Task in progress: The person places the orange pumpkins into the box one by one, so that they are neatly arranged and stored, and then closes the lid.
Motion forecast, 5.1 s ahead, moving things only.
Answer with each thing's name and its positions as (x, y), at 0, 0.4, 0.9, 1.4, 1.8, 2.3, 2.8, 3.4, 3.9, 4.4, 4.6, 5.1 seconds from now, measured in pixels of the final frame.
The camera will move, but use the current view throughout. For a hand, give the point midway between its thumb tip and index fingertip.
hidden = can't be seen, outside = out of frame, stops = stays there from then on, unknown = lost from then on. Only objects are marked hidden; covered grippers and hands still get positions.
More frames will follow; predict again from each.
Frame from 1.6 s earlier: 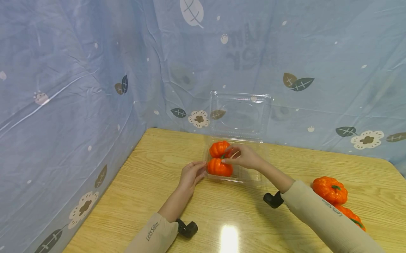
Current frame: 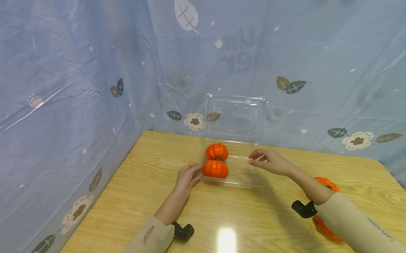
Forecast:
small orange pumpkin: (327, 185) (327, 185) (327, 185) (327, 185) (327, 185) (327, 185) (327, 185) (325, 192) (322, 192) (317, 190) (315, 189) (310, 175)
right hand: (252, 162) (264, 162) (281, 168) (301, 172) (315, 170) (321, 176) (324, 182) (328, 184) (326, 184) (318, 181) (315, 178) (310, 167)

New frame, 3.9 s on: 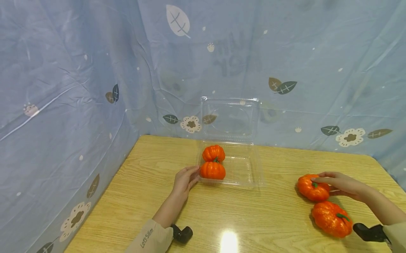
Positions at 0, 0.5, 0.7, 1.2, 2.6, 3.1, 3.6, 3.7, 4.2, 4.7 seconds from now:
small orange pumpkin: (314, 188) (309, 187) (307, 185) (301, 172) (264, 151) (255, 153) (246, 155) (244, 156) (239, 157) (236, 157)
right hand: (320, 181) (313, 178) (310, 176) (304, 164) (265, 145) (256, 147) (246, 150) (244, 151) (238, 153) (235, 154)

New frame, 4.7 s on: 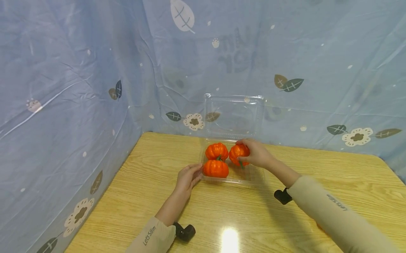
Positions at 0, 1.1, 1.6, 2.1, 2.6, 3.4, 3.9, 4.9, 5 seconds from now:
right hand: (239, 152) (238, 151) (240, 150) (240, 150) (241, 149) (244, 150) (248, 149) (262, 164) (266, 167)

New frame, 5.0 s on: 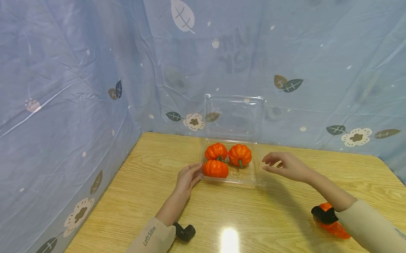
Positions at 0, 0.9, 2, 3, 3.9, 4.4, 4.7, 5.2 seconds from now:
small orange pumpkin: (332, 223) (332, 223) (332, 223) (340, 221) (340, 221) (339, 219) (340, 217) (341, 215)
right hand: (265, 167) (282, 183) (310, 194) (334, 216) (334, 224) (333, 223) (333, 219) (335, 216)

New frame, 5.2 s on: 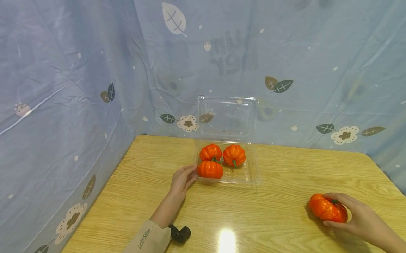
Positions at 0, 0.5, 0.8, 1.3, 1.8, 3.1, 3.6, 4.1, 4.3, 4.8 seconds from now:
small orange pumpkin: (329, 209) (330, 206) (331, 205) (331, 204) (331, 201) hidden hidden hidden (315, 194) (293, 180)
right hand: (326, 212) (328, 209) (328, 206) stops

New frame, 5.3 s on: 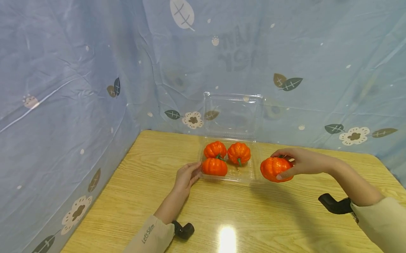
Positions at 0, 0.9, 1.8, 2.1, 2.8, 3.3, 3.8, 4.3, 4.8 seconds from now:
small orange pumpkin: (277, 169) (248, 165) (242, 168) stops
left hand: (201, 164) (201, 164) (201, 164) (201, 163) (202, 164) (201, 163) (197, 161) (191, 148) (197, 132)
right hand: (277, 169) (247, 166) (241, 168) (242, 169) (243, 168) (243, 164) (245, 164) (252, 156) (260, 142)

